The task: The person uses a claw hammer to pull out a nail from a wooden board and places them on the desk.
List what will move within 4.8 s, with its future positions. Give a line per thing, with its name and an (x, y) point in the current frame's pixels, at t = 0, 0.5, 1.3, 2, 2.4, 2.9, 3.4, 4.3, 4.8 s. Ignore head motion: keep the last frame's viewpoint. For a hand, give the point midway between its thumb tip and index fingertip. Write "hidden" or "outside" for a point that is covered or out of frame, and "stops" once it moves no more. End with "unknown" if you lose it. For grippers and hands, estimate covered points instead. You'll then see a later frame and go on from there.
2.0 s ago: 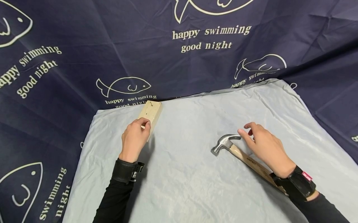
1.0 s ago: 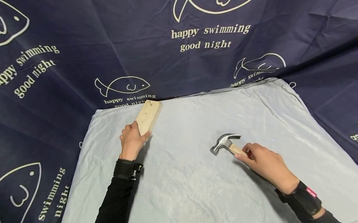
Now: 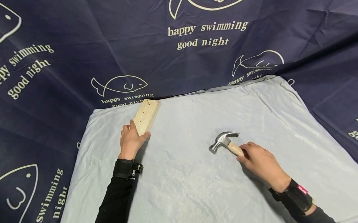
claw hammer with wooden handle: (241, 153) (244, 153) (247, 144) (246, 137) (244, 136) (240, 134) (234, 133) (220, 129) (218, 129)
light wooden board: (144, 120) (143, 119) (158, 121) (172, 129) (173, 130) (173, 131) (173, 131) (171, 134) (171, 134)
small metal nail: (148, 102) (148, 102) (165, 104) (178, 112) stops
left hand: (137, 126) (136, 126) (150, 129) (164, 137) (166, 141) (165, 142) (172, 126) (191, 119) (190, 124)
right hand: (238, 157) (239, 155) (240, 142) (237, 137) (234, 135) (232, 133) (225, 131) (209, 129) (206, 129)

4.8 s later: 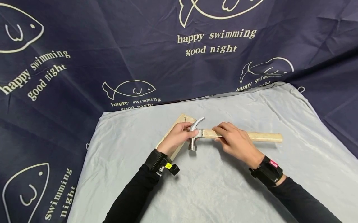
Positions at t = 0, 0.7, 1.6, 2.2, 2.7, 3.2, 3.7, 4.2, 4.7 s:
claw hammer with wooden handle: (225, 135) (221, 130) (208, 108) (207, 108) (208, 109) (211, 110) (216, 109) (218, 108) (220, 106)
left hand: (197, 129) (192, 124) (179, 115) (177, 116) (181, 120) (187, 126) (190, 127) stops
right hand: (212, 135) (209, 130) (221, 113) (223, 107) (220, 104) (221, 102) (226, 100) (227, 98) (227, 96)

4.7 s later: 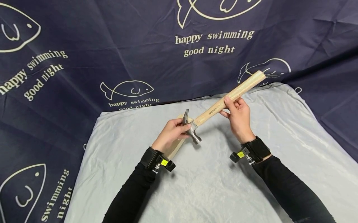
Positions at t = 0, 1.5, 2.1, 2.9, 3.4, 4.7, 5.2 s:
claw hammer with wooden handle: (218, 107) (197, 97) (186, 95) (183, 93) (194, 91) (208, 88) (211, 84)
left hand: (190, 125) (168, 132) stops
right hand: (225, 97) (191, 86) (176, 86) (174, 84) (190, 81) (207, 78) (210, 74)

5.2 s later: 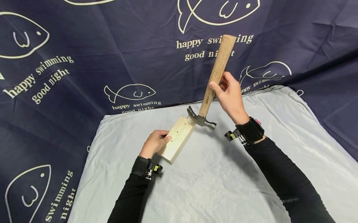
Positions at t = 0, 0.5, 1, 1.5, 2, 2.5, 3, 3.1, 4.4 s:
claw hammer with wooden handle: (211, 88) (214, 87) (214, 88) (214, 90) (215, 91) (217, 93) (218, 96) (218, 95) (223, 102)
small metal nail: (188, 116) (188, 117) (186, 121) (184, 124) (185, 124) (186, 119) (177, 116) (176, 116) (155, 148)
left hand: (169, 135) (170, 136) (176, 124) (187, 124) (187, 125) (186, 122) (178, 119) (176, 119) (153, 148)
right hand: (210, 77) (213, 77) (212, 81) (209, 84) (211, 85) (212, 86) (214, 89) (214, 90) (219, 95)

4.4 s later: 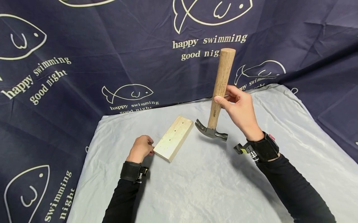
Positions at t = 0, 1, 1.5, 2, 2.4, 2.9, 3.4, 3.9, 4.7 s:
claw hammer with wooden handle: (218, 100) (217, 102) (214, 102) (204, 105) (194, 108) (186, 112) (178, 112) (153, 118) (142, 141)
left hand: (151, 147) (150, 148) (151, 133) (178, 115) (193, 114) (187, 120) (179, 119) (155, 120) (143, 136)
right hand: (215, 93) (214, 97) (210, 97) (200, 100) (190, 103) (182, 106) (176, 106) (185, 114) (209, 107)

